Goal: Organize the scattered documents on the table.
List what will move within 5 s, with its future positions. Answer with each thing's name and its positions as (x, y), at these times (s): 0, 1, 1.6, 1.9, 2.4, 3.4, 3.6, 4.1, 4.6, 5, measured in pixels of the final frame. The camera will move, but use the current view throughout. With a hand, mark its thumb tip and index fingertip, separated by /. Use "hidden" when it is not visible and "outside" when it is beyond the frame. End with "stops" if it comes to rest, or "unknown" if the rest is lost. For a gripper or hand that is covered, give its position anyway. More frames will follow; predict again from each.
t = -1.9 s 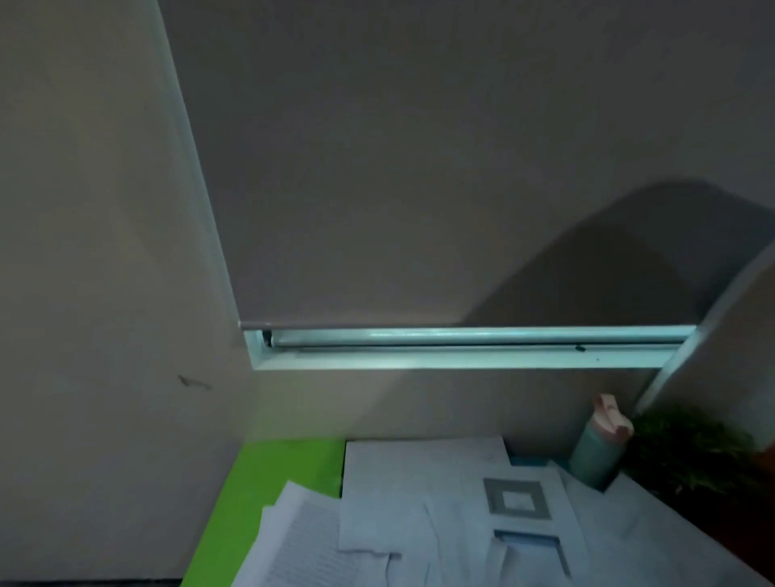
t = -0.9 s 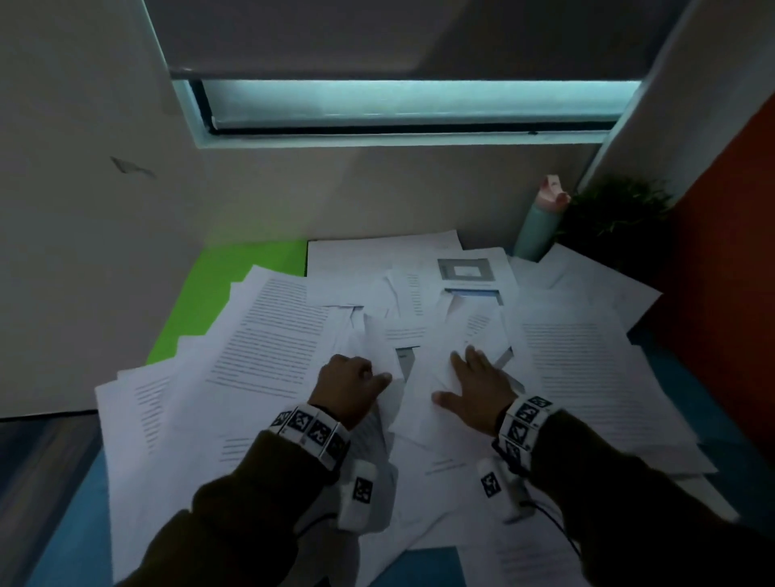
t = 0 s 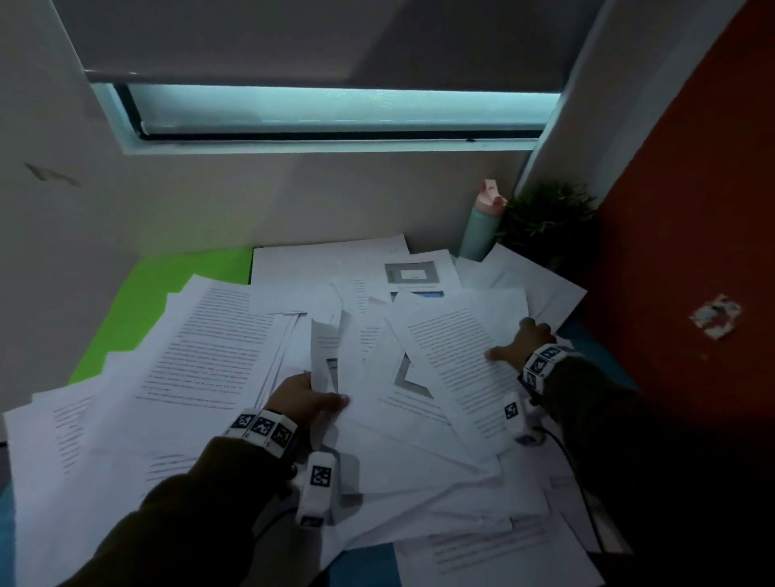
stack of printed papers: (430, 381) (447, 378) (382, 366) (362, 392) (362, 407) (368, 394) (407, 375) (435, 400) (410, 380) (419, 389)
left hand: (352, 403)/(342, 395) (397, 373)/(366, 351) (341, 404)/(346, 383) (307, 387)/(319, 376) (310, 394)/(318, 390) (332, 373)/(344, 370) (373, 361)/(378, 354) (360, 389)/(322, 377) (313, 383)/(259, 357) (338, 383)/(290, 390)
right hand: (482, 356)/(524, 329) (506, 364)/(511, 357) (433, 355)/(428, 345) (415, 362)/(411, 354) (457, 298)/(445, 313) (406, 368)/(431, 343) (443, 357)/(431, 351) (479, 375)/(479, 365) (451, 356)/(449, 338) (457, 374)/(464, 329)

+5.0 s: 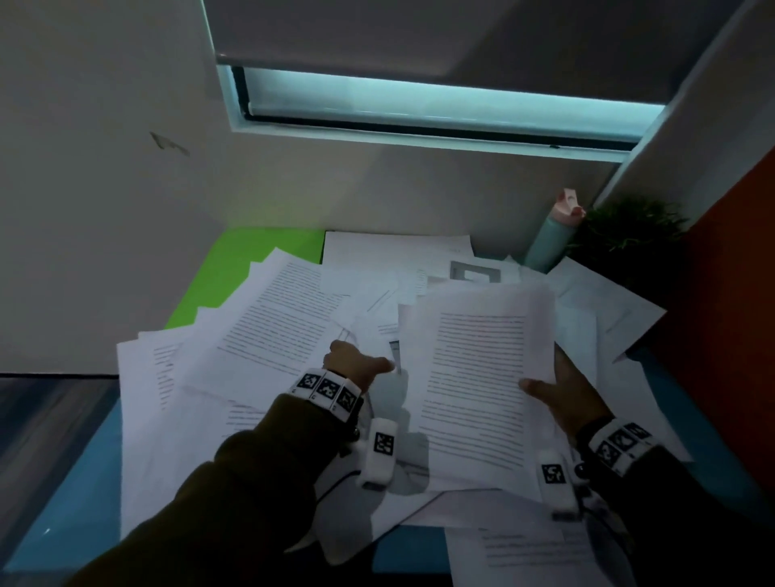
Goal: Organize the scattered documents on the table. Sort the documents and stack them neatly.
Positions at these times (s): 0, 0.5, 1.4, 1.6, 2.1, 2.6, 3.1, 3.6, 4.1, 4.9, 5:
stack of printed papers: (475, 387) (493, 384) (438, 390) (437, 390) (440, 391) (447, 384) (481, 393) (428, 355) (406, 355) (401, 351) (398, 353)
sheets with dense text paragraphs: (269, 321) (269, 321) (282, 309) (286, 314) (312, 328) (281, 297) (406, 347) (423, 331) (403, 333) (393, 330) (392, 329)
sheets with two gray screenshots: (476, 276) (476, 276) (476, 276) (476, 276) (476, 276) (476, 276) (476, 276) (476, 276) (476, 276) (502, 294) (516, 300)
left hand: (401, 366)/(352, 367) (382, 366)/(385, 370) (288, 320)/(254, 308) (281, 325)/(228, 314) (275, 327)/(265, 319) (231, 283)/(239, 277) (362, 322)/(350, 359) (388, 334)/(354, 328) (373, 359)/(363, 361) (365, 354)/(356, 348) (365, 355)/(356, 348)
right hand: (519, 378)/(531, 335) (537, 374)/(537, 353) (483, 375)/(481, 351) (476, 371)/(477, 351) (484, 379)/(480, 359) (495, 374)/(493, 354) (502, 353)/(495, 346) (476, 354)/(479, 336) (453, 357)/(452, 351) (534, 304)/(540, 296) (557, 306)/(559, 305)

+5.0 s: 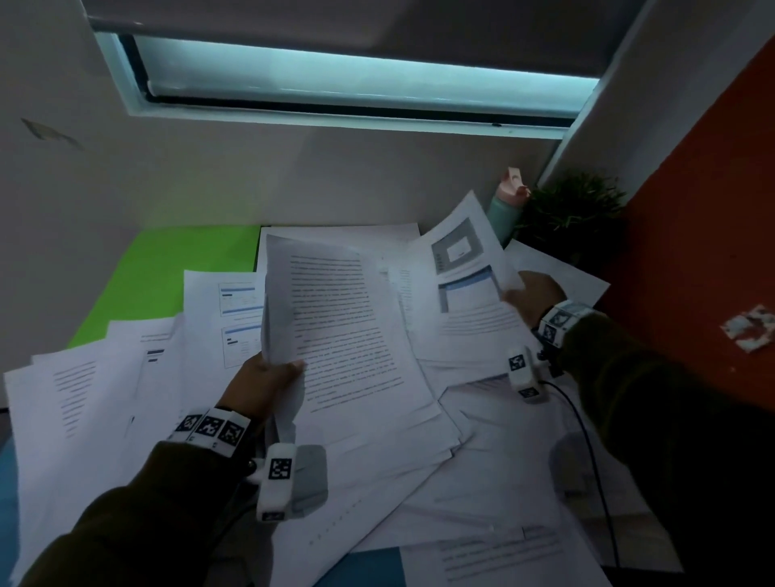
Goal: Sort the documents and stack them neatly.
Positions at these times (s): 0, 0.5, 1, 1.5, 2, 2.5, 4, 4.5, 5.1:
stack of printed papers: (345, 357) (350, 355) (358, 387) (348, 373) (352, 395) (356, 376) (350, 370) (353, 372) (342, 403)
sheets with two gray screenshots: (466, 288) (540, 212) (389, 330) (507, 214) (381, 328) (364, 349) (345, 358) (346, 360) (333, 360)
sheets with table of contents: hidden hidden (498, 336) (498, 336) (498, 336) (498, 336) (551, 340) (521, 305) (477, 254)
left hand: (307, 363)/(299, 356) (312, 364)/(305, 358) (306, 349)/(301, 354) (292, 363)/(295, 369) (294, 340)/(290, 350) (294, 342)/(296, 360) (300, 351)/(295, 361) stops
right hand: (506, 291)/(509, 289) (580, 235)/(597, 213) (435, 340)/(435, 331) (543, 243)/(555, 222) (421, 338)/(421, 337) (410, 343)/(414, 344) (618, 302)/(613, 293) unknown

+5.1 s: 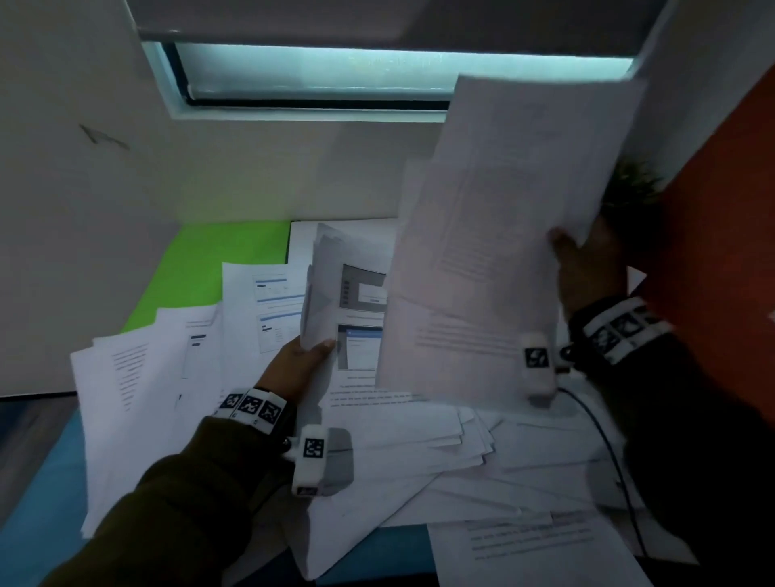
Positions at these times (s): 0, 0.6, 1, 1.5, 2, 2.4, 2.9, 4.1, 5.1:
stack of printed papers: (369, 387) (385, 385) (394, 358) (381, 362) (388, 362) (394, 369) (395, 363) (393, 367) (388, 375)
sheets with table of contents: (503, 236) (433, 295) (415, 328) (379, 337) (390, 342) (391, 353) (389, 347) hidden hidden
sheets with one short paragraph: hidden hidden (533, 330) (533, 330) (519, 347) (564, 317) (600, 197) (447, 318) (393, 357)
left hand: (333, 338)/(330, 345) (347, 354)/(334, 338) (340, 348)/(339, 342) (349, 351)/(336, 373) (357, 349)/(352, 342) (344, 371)/(350, 334) (343, 371)/(348, 348) (343, 353)/(339, 340) (339, 369)/(346, 349)
right hand: (557, 224)/(574, 204) (493, 294)/(495, 293) (470, 323)/(473, 321) (431, 324)/(438, 300) (546, 348)/(566, 347) (620, 296)/(622, 290) (670, 196)/(704, 180) (501, 314)/(497, 315) (556, 347)/(599, 341)

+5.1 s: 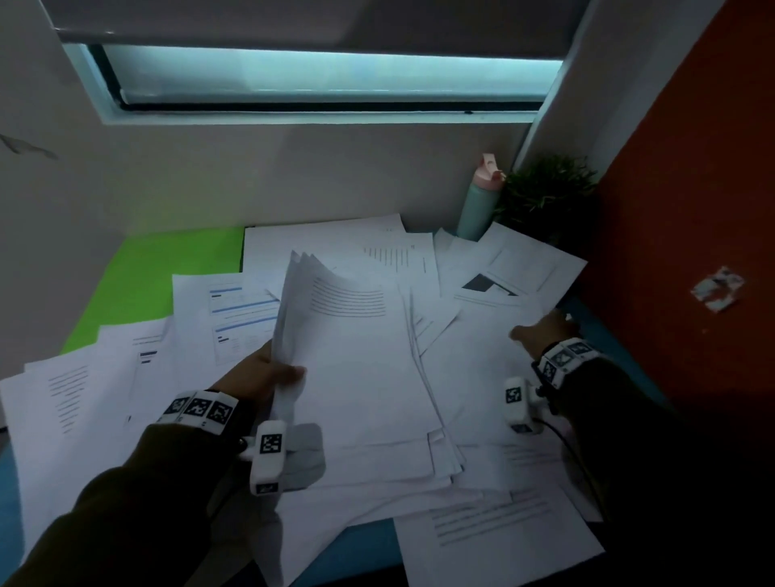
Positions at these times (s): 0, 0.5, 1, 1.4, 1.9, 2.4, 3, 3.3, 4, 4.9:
sheets with one short paragraph: (354, 357) (353, 358) (340, 356) (340, 350) (341, 344) hidden hidden hidden hidden hidden
mostly blank white sheets: (484, 357) (506, 317) (423, 288) (376, 335) (426, 233) (378, 345) (349, 368) (348, 371) (349, 371) hidden
sheets with form and gray screenshot: hidden hidden hidden hidden (460, 357) (460, 357) (460, 357) (463, 362) (497, 353) (362, 336)
left hand: (301, 374)/(307, 353) (302, 372)/(305, 359) (303, 370)/(299, 359) (301, 366)/(297, 351) (297, 366)/(296, 352) (301, 355)/(297, 354) (305, 363)/(301, 358) (306, 362)/(302, 363) (308, 364)/(303, 361) (303, 333)/(300, 338)
right hand: (510, 335)/(549, 326) (553, 303)/(566, 296) (457, 238)/(462, 240) (397, 283)/(407, 278) (452, 199)/(462, 160) (428, 317)/(434, 315) (467, 326)/(495, 311) (490, 350)/(505, 346) (529, 348)/(534, 339) (405, 338)/(424, 294)

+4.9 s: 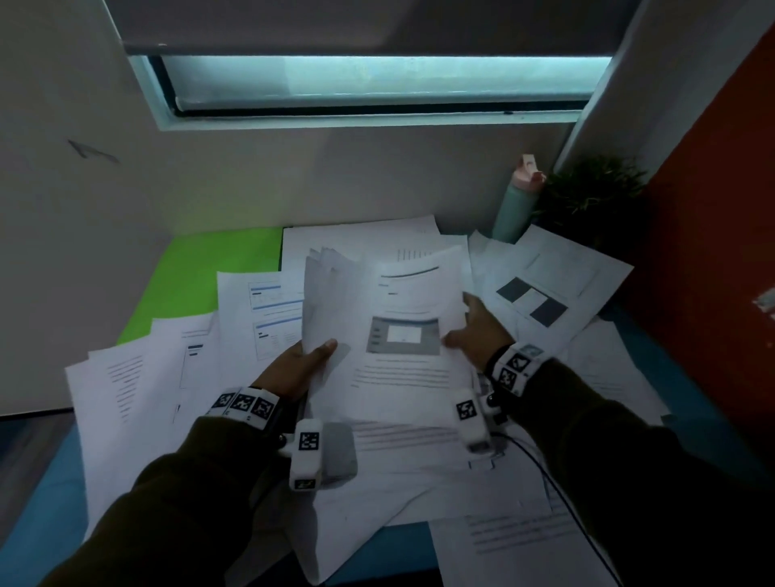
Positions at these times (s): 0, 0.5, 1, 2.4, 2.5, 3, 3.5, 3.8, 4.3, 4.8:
stack of printed papers: (385, 369) (380, 377) (383, 376) (369, 372) (364, 379) (372, 378) (384, 386) (387, 391) (383, 372) (384, 376)
sheets with form and gray screenshot: (403, 336) (378, 350) (380, 351) (370, 345) (363, 346) (368, 351) (374, 354) hidden hidden hidden
sheets with blue table screenshots: (469, 345) (469, 345) (481, 369) (478, 358) (460, 377) (484, 347) (508, 242) (439, 312) (388, 369) (390, 369)
left hand: (341, 332)/(337, 337) (343, 361)/(342, 346) (343, 364)/(341, 352) (333, 357)/(333, 348) (330, 360)/(331, 349) (331, 362)/(333, 353) (343, 362)/(340, 350) (340, 349)/(336, 352) (322, 322)/(319, 335) (337, 368)/(336, 360)
right hand: (440, 341)/(459, 296) (479, 324)/(504, 306) (505, 340)/(512, 342) (510, 316)/(512, 317) (491, 336)/(496, 331) (536, 295)/(538, 288) (588, 177)/(594, 166) (496, 280)/(500, 278) (451, 330)/(451, 331) (465, 321)/(480, 313)

